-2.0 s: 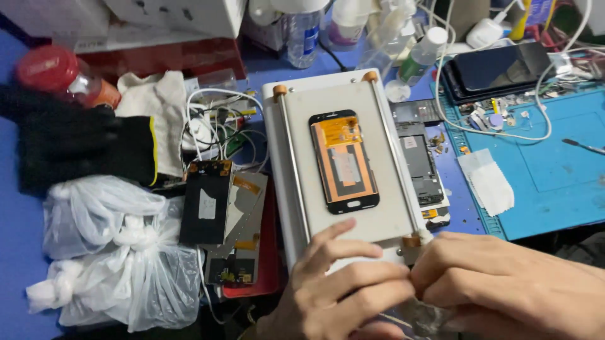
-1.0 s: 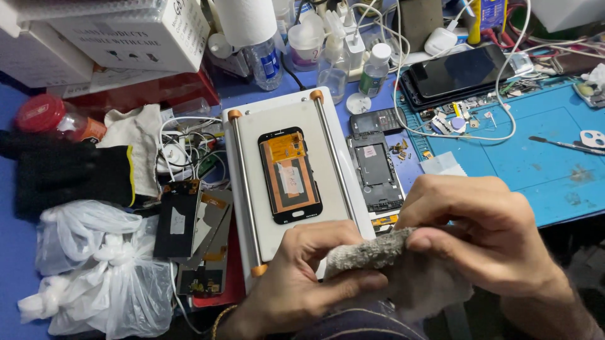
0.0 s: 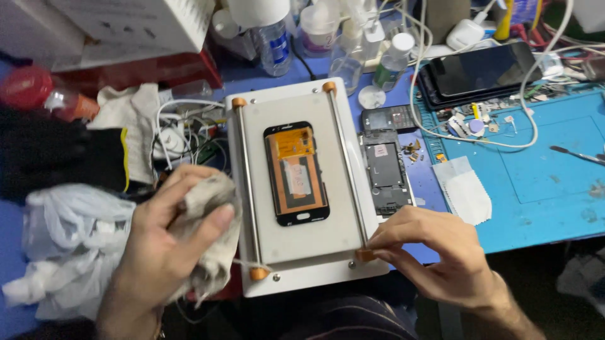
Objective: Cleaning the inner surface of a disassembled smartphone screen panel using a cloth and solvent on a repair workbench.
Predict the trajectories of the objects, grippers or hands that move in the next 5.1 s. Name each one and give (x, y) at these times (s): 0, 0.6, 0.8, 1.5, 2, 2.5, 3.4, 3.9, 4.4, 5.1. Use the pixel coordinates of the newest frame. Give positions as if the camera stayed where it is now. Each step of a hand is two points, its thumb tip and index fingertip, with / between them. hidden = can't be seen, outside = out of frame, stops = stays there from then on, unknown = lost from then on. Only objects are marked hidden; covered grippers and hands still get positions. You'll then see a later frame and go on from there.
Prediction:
grey cleaning cloth: (208, 236) (236, 146) (250, 148) (252, 156) (255, 151) (264, 163) (267, 187) (265, 176) (264, 171) (267, 204)
left hand: (222, 208)/(219, 193) (233, 145)/(228, 147) (247, 147)/(236, 149) (251, 155)/(249, 150) (247, 155)/(249, 148) (248, 169)/(250, 159) (257, 196)/(255, 185) (253, 183)/(252, 177) (250, 178)/(250, 172) (255, 217)/(256, 204)
right hand: (380, 251)/(377, 238) (345, 264)/(347, 260) (342, 266)/(346, 263) (344, 262)/(348, 260) (336, 262)/(339, 256) (336, 264)/(342, 250) (340, 256)/(345, 248) (337, 259)/(342, 249) stops

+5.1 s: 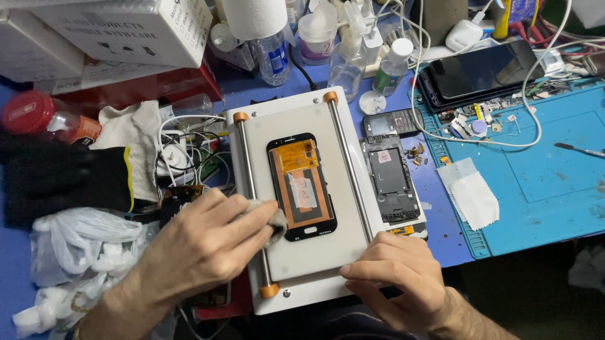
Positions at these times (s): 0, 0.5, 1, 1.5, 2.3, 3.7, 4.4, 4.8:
grey cleaning cloth: (272, 221) (273, 214) (270, 244) (229, 182) (257, 177) (269, 245) (238, 197) (248, 158)
left hand: (261, 235)/(261, 222) (264, 228)/(264, 216) (253, 268)/(254, 246) (219, 180)/(222, 182) (247, 179)/(246, 172) (255, 258)/(259, 247) (233, 195)/(231, 191) (235, 154)/(236, 156)

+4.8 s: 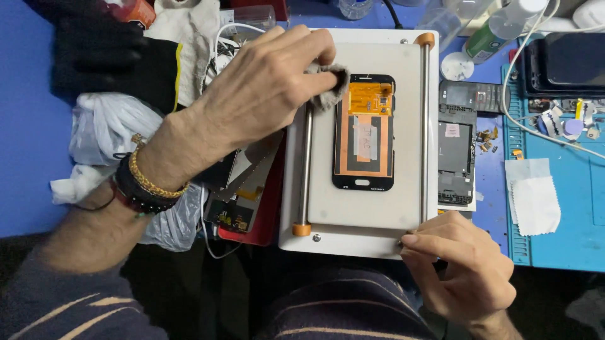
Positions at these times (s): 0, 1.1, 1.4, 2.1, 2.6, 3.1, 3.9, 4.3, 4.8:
grey cleaning cloth: (329, 85) (328, 102) (330, 113) (329, 95) (311, 236) (396, 294) (439, 237) (470, 250) (507, 265)
left hand: (317, 76)/(315, 80) (328, 106)/(314, 101) (332, 122)/(316, 118) (314, 93)/(327, 92) (309, 244)/(310, 233) (377, 305)/(377, 287) (440, 243)/(452, 216) (452, 228)/(423, 233) (442, 236)/(449, 202)
right hand: (406, 241)/(416, 231) (406, 238)/(417, 230) (406, 236)/(415, 228) (397, 240)/(405, 232) (403, 237)/(417, 229) (441, 299)/(458, 246) (434, 266)/(439, 236) (462, 286)/(479, 269) (602, 251)/(504, 240)

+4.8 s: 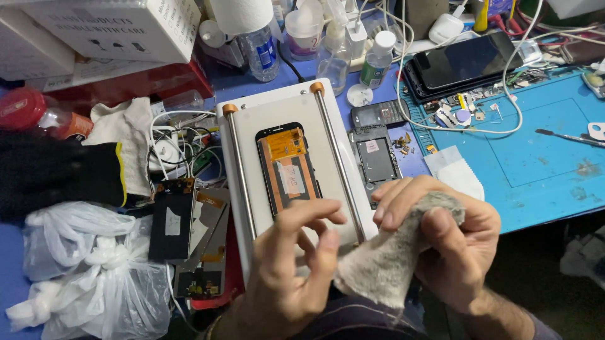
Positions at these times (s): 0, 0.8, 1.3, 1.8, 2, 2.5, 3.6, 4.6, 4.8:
grey cleaning cloth: (395, 250) (355, 188) (268, 168) (327, 187) (334, 204) (319, 209) (277, 223) (332, 207) (317, 212)
left hand: (346, 242)/(345, 214) (311, 273)/(287, 246) (272, 236)/(255, 219) (266, 241)/(227, 228) (259, 235)/(219, 215) (259, 231)/(186, 225) (271, 240)/(243, 210) (292, 240)/(270, 216) (293, 240)/(267, 215)
right hand: (437, 219)/(395, 231) (337, 193)/(337, 182) (294, 186)/(265, 170) (344, 210)/(313, 196) (357, 217)/(328, 209) (347, 229)/(315, 215) (306, 244)/(287, 224) (354, 235)/(335, 212) (344, 242)/(321, 215)

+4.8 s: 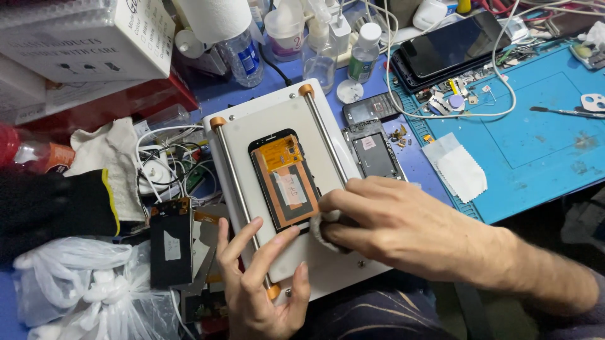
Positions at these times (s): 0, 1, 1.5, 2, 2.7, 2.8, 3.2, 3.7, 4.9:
grey cleaning cloth: (327, 229) (328, 226) (344, 220) (321, 236) (334, 229) (323, 234) (323, 231) (324, 233) (327, 235)
right hand: (359, 259)/(331, 233) (357, 250)/(328, 228) (366, 249)/(341, 227) (358, 252)/(324, 236) (361, 256)/(331, 235) (357, 257)/(324, 236) (355, 257)/(327, 234) (359, 254)/(327, 233) (362, 261)/(331, 237)

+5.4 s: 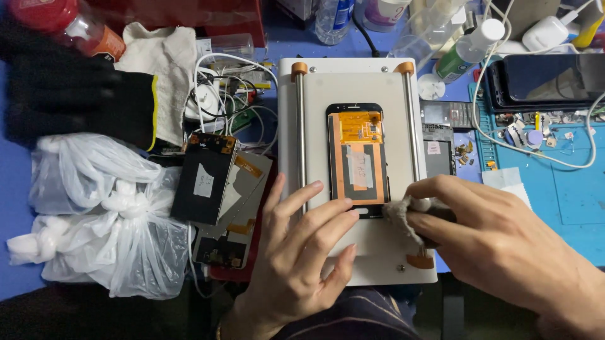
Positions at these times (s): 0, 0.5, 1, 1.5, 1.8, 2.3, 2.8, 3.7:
grey cleaning cloth: (405, 217) (461, 166) (397, 107) (390, 112) (390, 113) (398, 121) (395, 121) (596, 170)
left hand: (354, 246)/(352, 215) (354, 244)/(354, 215) (382, 253)/(354, 184) (378, 242)/(347, 177) (377, 241)/(348, 178) (378, 241)/(349, 180) (376, 237)/(349, 182) (375, 237)/(354, 189)
right hand: (431, 249)/(406, 220) (455, 188)/(446, 162) (415, 114)/(394, 105) (416, 121)/(397, 112) (414, 124)/(396, 113) (416, 127)/(400, 119) (414, 128)/(401, 119) (576, 181)/(590, 170)

